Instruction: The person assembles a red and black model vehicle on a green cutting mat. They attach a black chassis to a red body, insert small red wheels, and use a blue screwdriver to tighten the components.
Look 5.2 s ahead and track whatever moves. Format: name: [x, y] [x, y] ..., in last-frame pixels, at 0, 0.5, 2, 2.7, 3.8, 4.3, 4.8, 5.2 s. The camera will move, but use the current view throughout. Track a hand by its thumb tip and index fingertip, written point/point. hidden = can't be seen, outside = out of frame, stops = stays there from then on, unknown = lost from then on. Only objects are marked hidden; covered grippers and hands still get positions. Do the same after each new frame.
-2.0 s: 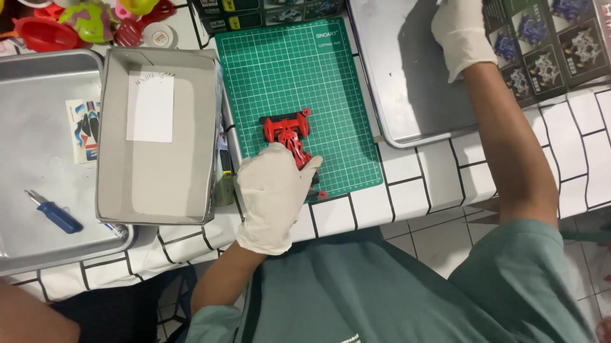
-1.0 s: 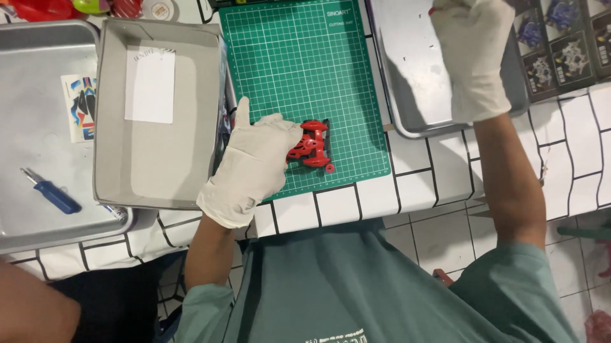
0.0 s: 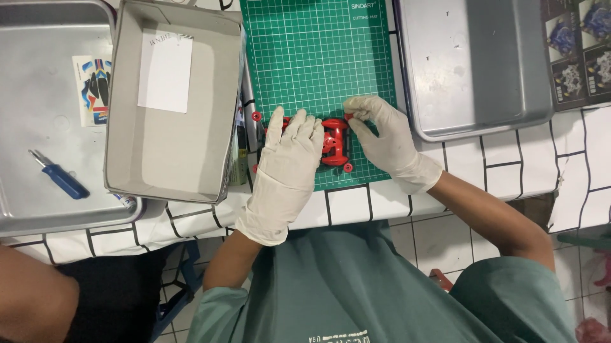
red and black model car: [305, 143] [304, 143] [302, 138] [300, 139] [302, 139] [302, 138] [308, 117] [310, 114]
small red roller wheel: [348, 116] [347, 118] [342, 112] [341, 114] [340, 114] [343, 113] [350, 88] [352, 87]
left hand: [323, 157]/[323, 124] [320, 158]/[320, 125] [303, 144]/[314, 120] [302, 143]/[315, 122] [321, 150]/[319, 119] [320, 150]/[320, 120] [307, 120]/[320, 101] [314, 119]/[324, 95]
right hand: [349, 121]/[346, 104] [353, 123]/[352, 104] [348, 110]/[349, 79] [346, 112]/[343, 95] [349, 112]/[335, 98] [351, 116]/[336, 91] [459, 46]/[466, 32] [449, 51]/[449, 31]

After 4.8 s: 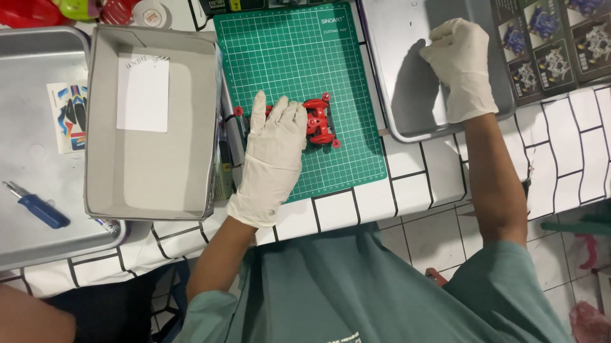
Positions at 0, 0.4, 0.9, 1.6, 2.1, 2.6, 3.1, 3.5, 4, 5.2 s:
left hand: [288, 131]/[299, 112] [295, 129]/[303, 106] [308, 132]/[302, 104] [307, 132]/[301, 103] [301, 126]/[297, 100] [308, 132]/[301, 101] [310, 133]/[301, 102] [308, 132]/[301, 101] [305, 129]/[301, 101] [295, 123]/[296, 94]
right hand: [425, 52]/[430, 39] [415, 57]/[414, 39] [341, 143]/[335, 113] [339, 144]/[330, 120] [340, 145]/[327, 120] [338, 147]/[326, 122] [338, 145]/[325, 127] [335, 145]/[326, 128] [338, 144]/[327, 132] [338, 144]/[331, 139]

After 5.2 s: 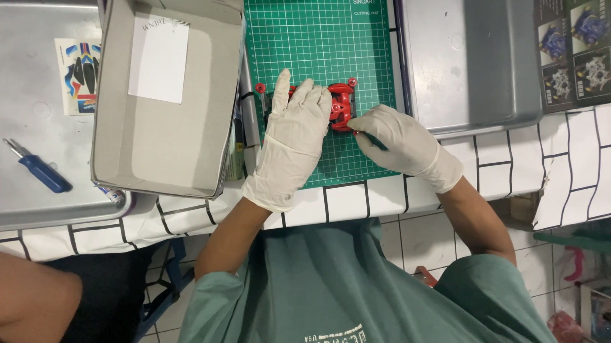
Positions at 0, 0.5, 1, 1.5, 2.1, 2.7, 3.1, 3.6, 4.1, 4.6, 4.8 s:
left hand: [315, 107]/[322, 76] [319, 110]/[322, 79] [318, 108]/[321, 76] [325, 110]/[324, 78] [330, 114]/[325, 79] [318, 107]/[321, 76] [316, 108]/[321, 76] [328, 115]/[327, 82] [326, 117]/[327, 83] [316, 109]/[321, 79] [318, 109]/[322, 79]

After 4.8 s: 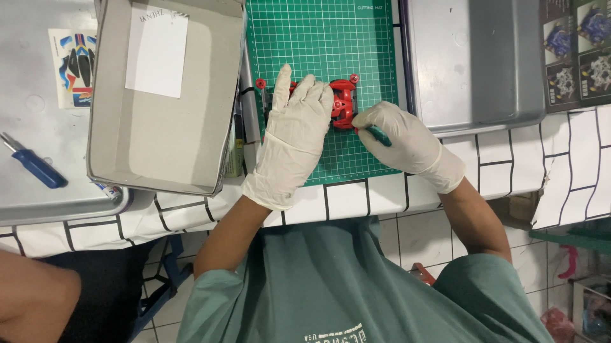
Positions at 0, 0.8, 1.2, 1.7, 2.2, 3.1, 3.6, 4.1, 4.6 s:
red and black model car: [311, 106] hidden hidden hidden hidden hidden [311, 106] [316, 111] [334, 126]
small red roller wheel: [354, 77] [354, 77] [354, 77] [354, 77] [354, 77] [354, 77] [354, 77] [363, 91] [376, 154]
right hand: [361, 132]/[354, 125] [361, 127]/[359, 131] [365, 130]/[357, 127] [360, 129]/[355, 130] [363, 132]/[357, 129] [362, 130]/[357, 130] [361, 132]/[355, 128] [499, 49]/[488, 40] [495, 25]/[488, 22]

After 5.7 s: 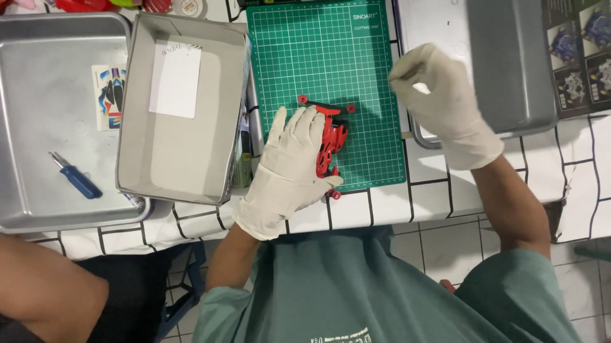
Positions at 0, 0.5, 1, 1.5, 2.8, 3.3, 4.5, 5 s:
red and black model car: [322, 149] [321, 148] [321, 149] [321, 148] [321, 149] [321, 149] [330, 132] [312, 149]
small red roller wheel: [336, 195] [336, 195] [336, 195] [336, 195] [336, 195] [336, 195] [327, 178] hidden
left hand: [344, 182]/[321, 117] [342, 184]/[320, 115] [342, 184]/[320, 116] [343, 184]/[320, 117] [344, 184]/[319, 116] [344, 184]/[320, 116] [344, 143]/[320, 135] [324, 167]/[312, 147]
right hand: [398, 81]/[396, 70] [357, 106]/[358, 104] [357, 108]/[358, 106] [362, 106]/[358, 111] [361, 109]/[360, 115] [359, 110]/[356, 113] [401, 50]/[396, 43] [356, 108]/[349, 106]

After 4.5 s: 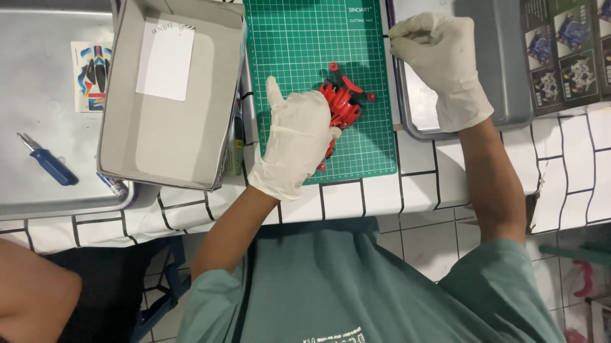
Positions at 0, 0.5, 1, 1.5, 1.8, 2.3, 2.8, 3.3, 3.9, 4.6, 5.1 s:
red and black model car: [326, 120] [308, 137] [308, 137] [309, 136] [310, 135] [309, 136] [310, 136] [314, 105] [314, 95] stops
small red roller wheel: [322, 167] hidden hidden hidden hidden hidden hidden [324, 155] [336, 139] [336, 139] hidden
blue screwdriver: [49, 161] [49, 161] [49, 161] [49, 161] [49, 161] [49, 161] [49, 161] [49, 161] [49, 161] [176, 157] [364, 135]
left hand: [339, 132]/[316, 123] [319, 155]/[308, 135] [321, 154]/[312, 128] [322, 154]/[310, 129] [324, 152]/[312, 130] [323, 154]/[315, 123] [320, 154]/[319, 112] [334, 117]/[299, 102] [145, 132]/[150, 153] [187, 152]/[163, 157] [354, 124]/[354, 125]
right hand: [398, 40]/[393, 33] [352, 96]/[346, 94] [350, 95]/[344, 94] [350, 96]/[345, 97] [350, 97]/[345, 96] [352, 97]/[347, 97] [356, 101]/[352, 99] [422, 35]/[417, 22] [432, 51]/[435, 42] [434, 42]/[433, 26] [357, 131]/[353, 112]

